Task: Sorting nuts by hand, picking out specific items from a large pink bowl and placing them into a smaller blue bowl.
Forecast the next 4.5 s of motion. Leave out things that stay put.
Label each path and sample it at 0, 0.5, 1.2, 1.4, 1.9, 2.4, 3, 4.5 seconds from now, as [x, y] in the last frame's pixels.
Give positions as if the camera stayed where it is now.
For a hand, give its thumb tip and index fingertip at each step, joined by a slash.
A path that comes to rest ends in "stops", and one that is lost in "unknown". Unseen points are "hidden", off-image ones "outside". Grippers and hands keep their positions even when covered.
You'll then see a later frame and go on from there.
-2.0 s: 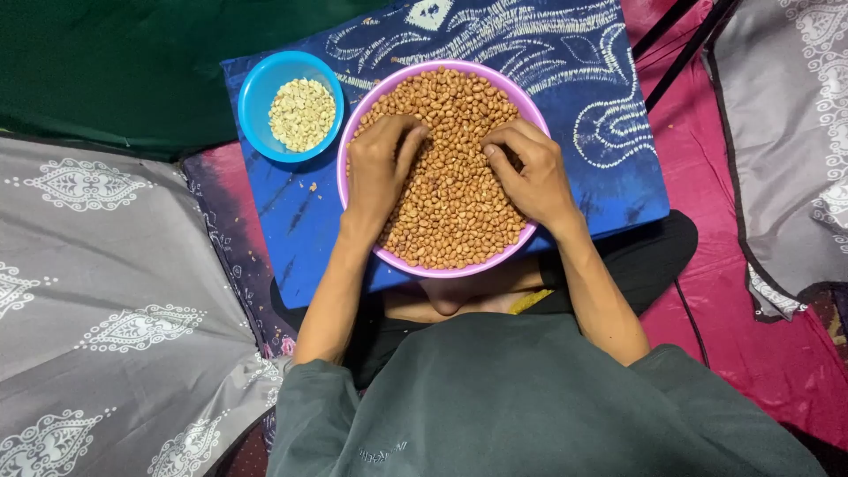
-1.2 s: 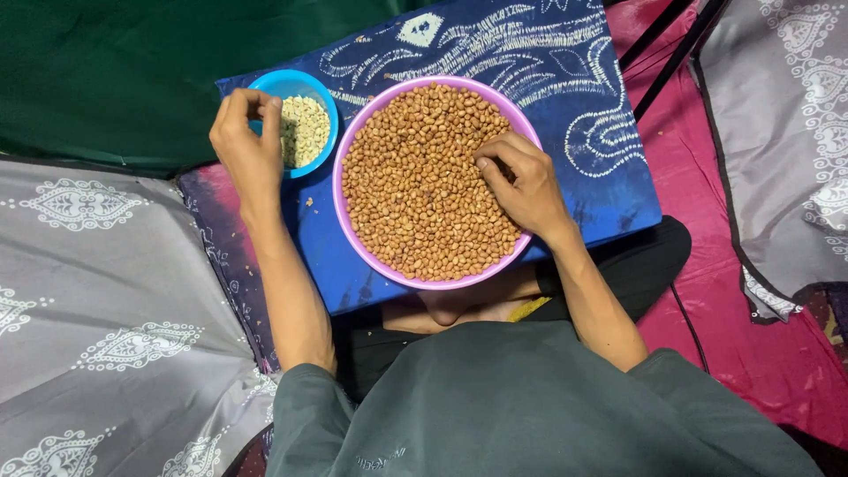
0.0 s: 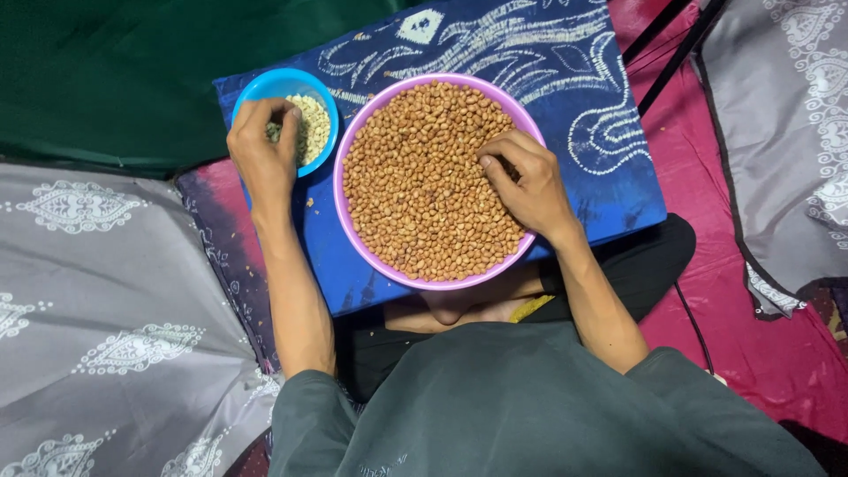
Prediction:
left hand: [295, 110]/[295, 112] [401, 137]/[399, 143] [444, 172]/[442, 164] [446, 171]/[441, 167] [448, 169]/[436, 164] [338, 120]/[352, 131] [285, 102]/[280, 108] [412, 145]/[420, 130]
right hand: [484, 157]/[478, 159] [475, 168]/[470, 159] [479, 179]/[463, 175] [481, 180]/[465, 176] [480, 184]/[462, 177] [478, 181]/[464, 170] [478, 181]/[463, 165] [468, 145]/[462, 137]

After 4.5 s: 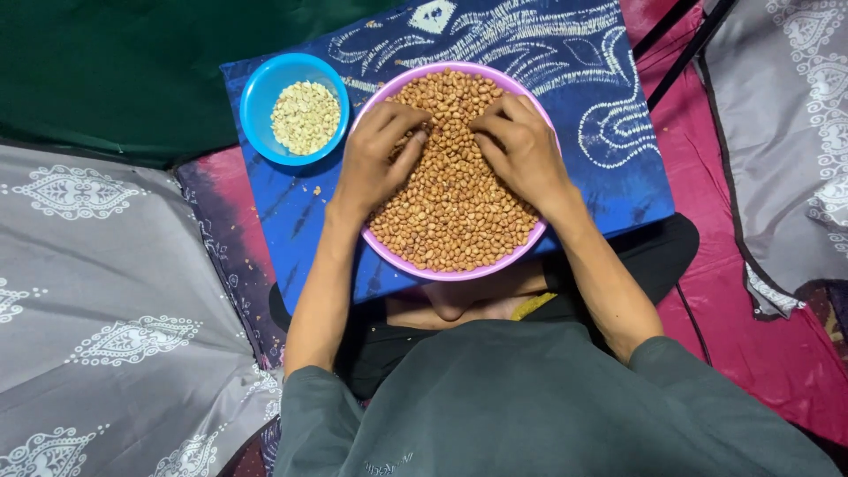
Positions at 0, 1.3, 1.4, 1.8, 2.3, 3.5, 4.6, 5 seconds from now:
left hand: [425, 133]/[432, 118] [460, 136]/[455, 123] [458, 136]/[452, 124] [461, 147]/[454, 131] [361, 105]/[361, 91] [358, 104]/[366, 92] [409, 137]/[418, 123] [420, 147]/[428, 136]
right hand: [478, 137]/[472, 129] [462, 139]/[466, 135] [462, 140]/[467, 139] [461, 144]/[468, 141] [462, 142]/[469, 140] [410, 225]/[406, 169] [486, 140]/[466, 133] [451, 162]/[452, 155]

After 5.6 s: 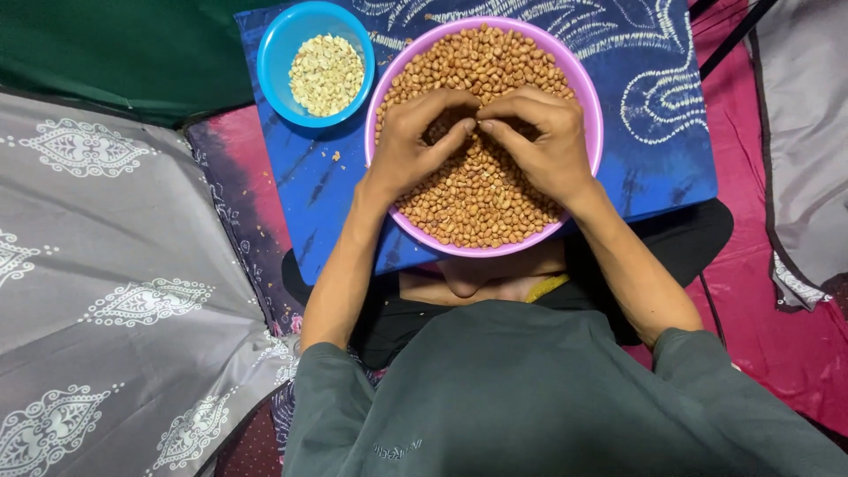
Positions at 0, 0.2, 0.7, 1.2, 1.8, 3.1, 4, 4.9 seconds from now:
left hand: [470, 129]/[474, 98] [467, 119]/[469, 98] [362, 63]/[368, 47] [327, 57]/[328, 43] [363, 63]/[367, 49] [323, 56]/[320, 47] [331, 64]/[328, 50] [461, 132]/[465, 118]
right hand: [486, 129]/[482, 114] [474, 117]/[483, 110] [497, 113]/[495, 105] [491, 145]/[489, 128] [504, 128]/[512, 124] [489, 138]/[486, 127] [452, 158]/[448, 147] [467, 141]/[470, 129]

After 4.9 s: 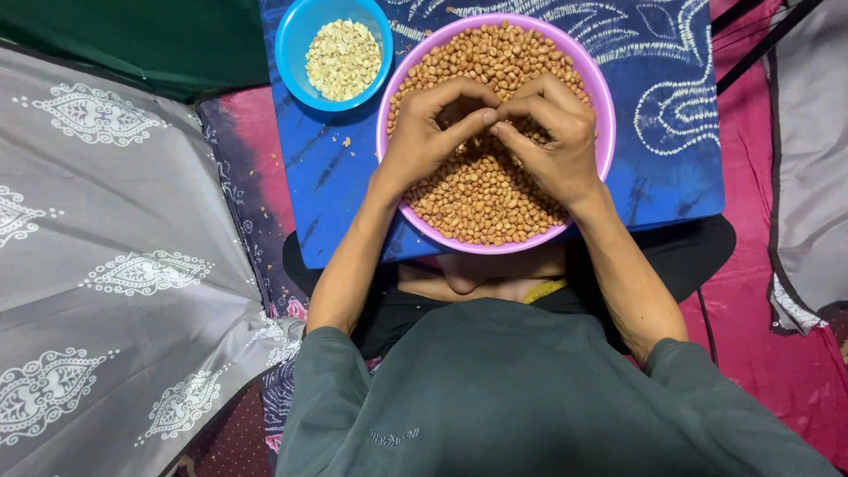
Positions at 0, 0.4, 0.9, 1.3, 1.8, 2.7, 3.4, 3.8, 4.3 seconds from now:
handful of peanuts: hidden hidden hidden [498, 131] [485, 119] [472, 129] [462, 131] [465, 141] [465, 139]
left hand: [491, 120]/[496, 105] [382, 73]/[375, 49] [498, 156]/[482, 106] [500, 153]/[486, 91] [480, 149]/[469, 92] [436, 117]/[473, 92] stops
right hand: [495, 128]/[499, 117] [554, 88]/[550, 81] [539, 134]/[529, 117] [537, 110]/[516, 96] [520, 128]/[495, 91] [515, 159]/[496, 144] [467, 156]/[473, 148] [491, 178]/[492, 163] [493, 141]/[495, 127]

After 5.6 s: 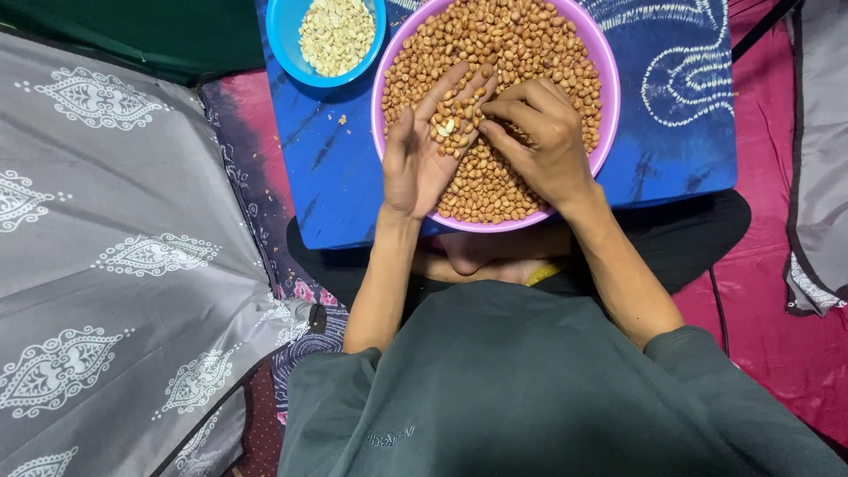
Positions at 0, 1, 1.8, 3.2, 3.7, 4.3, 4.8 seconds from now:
left hand: [415, 110]/[463, 68] [471, 137]/[473, 69] [488, 159]/[486, 147] [515, 132]/[516, 112] [414, 84]/[413, 63] [322, 29]/[324, 21] [529, 136]/[536, 105]
right hand: [483, 127]/[485, 111] [508, 114]/[516, 113] [536, 119]/[542, 117] [526, 118]/[529, 121] [527, 124]/[528, 118] [530, 122]/[529, 113] [538, 114]/[536, 112]

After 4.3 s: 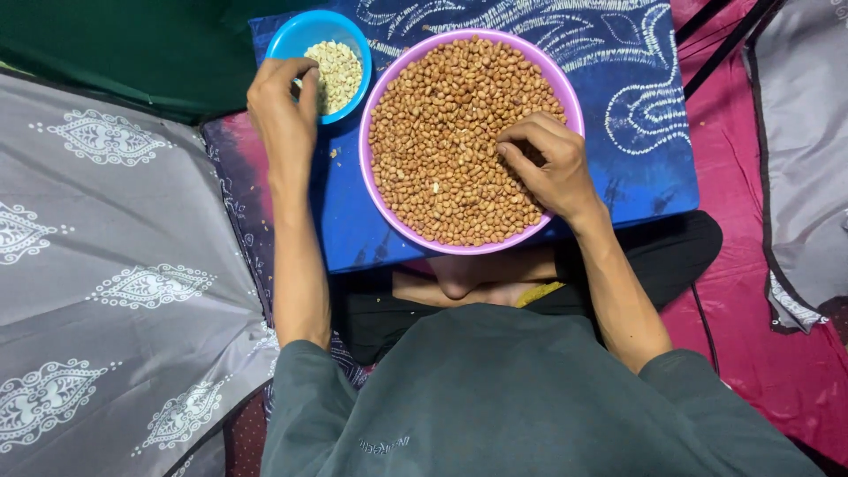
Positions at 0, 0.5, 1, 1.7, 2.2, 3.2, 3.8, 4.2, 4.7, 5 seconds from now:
left hand: [313, 73]/[316, 66] [501, 161]/[505, 133] [500, 155]/[496, 142] [354, 99]/[354, 97] [297, 64]/[301, 57] [433, 179]/[435, 173] [329, 79]/[329, 57] [420, 119]/[424, 105] [460, 137]/[462, 126] [459, 137]/[459, 131]
right hand: [503, 149]/[502, 141] [508, 141]/[507, 139] [500, 151]/[507, 146] [503, 142]/[506, 146] [504, 147]/[506, 144] [500, 140]/[505, 143] [506, 145]/[508, 143] [506, 144]/[501, 131] [503, 148]/[487, 135] [506, 151]/[484, 143]

